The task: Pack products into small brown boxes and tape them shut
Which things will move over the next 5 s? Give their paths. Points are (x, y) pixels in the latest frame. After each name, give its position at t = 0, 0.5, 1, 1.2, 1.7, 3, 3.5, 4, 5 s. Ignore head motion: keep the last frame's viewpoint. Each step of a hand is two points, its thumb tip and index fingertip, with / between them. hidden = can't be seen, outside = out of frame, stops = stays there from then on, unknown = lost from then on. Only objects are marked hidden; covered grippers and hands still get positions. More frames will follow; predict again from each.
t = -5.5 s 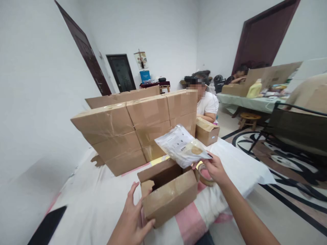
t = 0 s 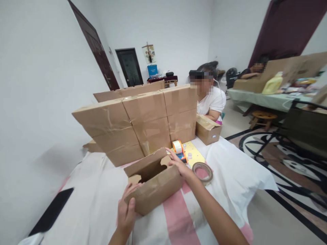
small brown cardboard box: (154, 182) (147, 180) (149, 180) (150, 178) (149, 179) (153, 180) stops
orange and blue tape dispenser: (179, 150) (179, 150) (179, 150) (179, 151) (179, 153) (186, 167) (188, 162) (189, 161) (193, 158)
right hand: (169, 164)/(164, 149) (170, 158)/(163, 158) (171, 154)/(169, 150) (180, 152)/(182, 144) (174, 156)/(176, 152) (196, 150)/(185, 153) (200, 153)/(189, 157) unknown

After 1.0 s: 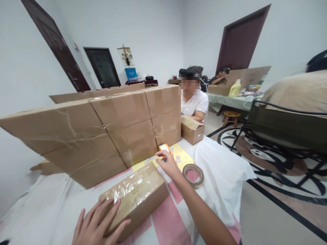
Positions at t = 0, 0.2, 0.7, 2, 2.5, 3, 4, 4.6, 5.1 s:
small brown cardboard box: (134, 199) (134, 197) (134, 199) (141, 202) stops
orange and blue tape dispenser: (165, 151) (166, 155) (166, 157) (178, 173) (179, 167) (181, 165) (185, 161) (184, 166) (183, 167)
left hand: (117, 226)/(128, 219) (120, 222)/(124, 211) (119, 221)/(127, 215) (183, 166)/(163, 142) (180, 175)/(178, 179) (189, 180)/(189, 185) (188, 189)/(184, 203) (187, 195)/(184, 211) (185, 201)/(182, 217)
right hand: (158, 160)/(155, 156) (168, 155)/(169, 147) (162, 161)/(163, 156) (187, 152)/(175, 157) (191, 154)/(179, 160) unknown

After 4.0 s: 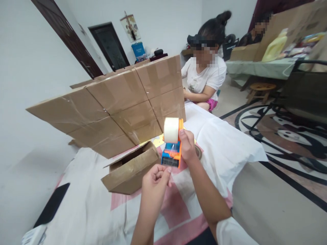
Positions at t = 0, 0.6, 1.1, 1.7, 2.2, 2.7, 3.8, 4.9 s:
orange and blue tape dispenser: (172, 142) (172, 145) (170, 147) (170, 147) (167, 147) stops
left hand: (172, 166)/(169, 176) (169, 170)/(166, 182) (167, 174)/(164, 186) (164, 175)/(162, 186) (163, 172)/(161, 181) (163, 173)/(164, 180) stops
right hand: (179, 129)/(177, 140) (172, 137)/(168, 138) (172, 139)/(173, 146) (171, 140)/(175, 147) (168, 140)/(173, 148) (168, 138)/(167, 143) (169, 136)/(167, 141) (168, 135)/(171, 143)

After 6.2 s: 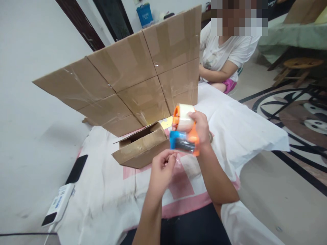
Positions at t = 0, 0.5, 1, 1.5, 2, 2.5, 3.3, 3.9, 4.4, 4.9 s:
small brown cardboard box: (140, 146) (140, 146) (140, 146) (140, 146) (143, 145) (145, 147) (144, 147) (145, 147) (128, 159) (130, 158)
orange and blue tape dispenser: (184, 129) (194, 112) (187, 121) (191, 120) stops
piece of clear tape: (178, 158) (175, 163) (160, 167) (148, 155) (158, 134) (152, 131) (154, 134) (156, 132) hidden hidden
left hand: (178, 156)/(178, 160) (171, 151)/(172, 148) (157, 156)/(159, 159) (142, 158)/(144, 149) (137, 143)/(132, 132) (148, 152)/(147, 140) (156, 152)/(155, 139) (157, 152)/(156, 136) (139, 162)/(137, 150) (139, 162)/(136, 150)
right hand: (185, 113)/(184, 119) (198, 101)/(195, 99) (186, 118)/(188, 118) (148, 154)/(150, 152) (161, 129)/(163, 134) (152, 131)/(154, 134) (154, 133)/(157, 135) (157, 129)/(161, 129) (177, 115)/(176, 115) (172, 112)/(175, 111)

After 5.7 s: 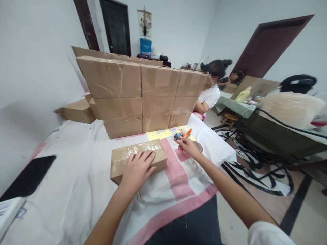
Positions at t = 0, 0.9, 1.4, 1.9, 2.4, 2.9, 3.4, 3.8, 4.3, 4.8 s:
small brown cardboard box: (138, 161) (137, 172) (138, 172) (143, 166) (137, 164) (137, 164) (137, 163) (143, 166) (139, 167) (143, 165)
small white label sticker: hidden (169, 190) (162, 188) (180, 150) (166, 161) (165, 162) (165, 163) (157, 171) (156, 169) hidden
left hand: (153, 165)/(157, 154) (171, 189)/(168, 190) (159, 182)/(158, 188) (121, 156)/(116, 154) (121, 155)/(118, 149) (121, 155)/(118, 149) (122, 154)/(119, 148) (149, 172)/(143, 165) (157, 171)/(149, 165) (157, 175)/(149, 169)
right hand: (178, 137)/(180, 144) (162, 193)/(165, 198) (158, 189)/(158, 191) (181, 153)/(177, 153) (169, 164)/(165, 162) (168, 165)/(164, 163) (170, 169)/(163, 164) (162, 177)/(156, 170) (161, 174)/(157, 164) (157, 174)/(158, 164)

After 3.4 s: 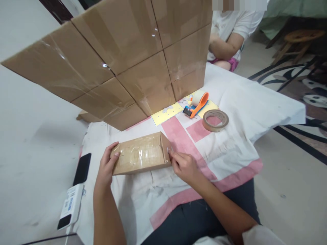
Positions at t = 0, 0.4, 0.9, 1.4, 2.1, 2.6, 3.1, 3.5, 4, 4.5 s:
small brown cardboard box: (141, 154) (135, 164) (133, 164) (138, 161) (138, 164) (135, 163) (189, 132) (272, 63) (229, 65) (234, 63)
small white label sticker: (169, 151) (161, 160) (159, 158) hidden hidden hidden hidden hidden hidden (246, 74)
left hand: (118, 151)/(118, 144) (143, 170)/(136, 162) (158, 162)/(142, 161) (157, 167)/(143, 165) (156, 169)/(143, 165) (155, 171)/(143, 167) (211, 163)/(218, 155) (277, 87)/(290, 68) (235, 78)/(241, 66) (239, 81)/(246, 62)
right hand: (175, 157)/(166, 152) (168, 166)/(160, 160) (166, 163)/(159, 153) (161, 163)/(160, 153) (160, 166)/(157, 152) (160, 168)/(159, 154) (216, 155)/(223, 138) (278, 85)/(283, 81) (239, 78)/(244, 75) (250, 73)/(254, 75)

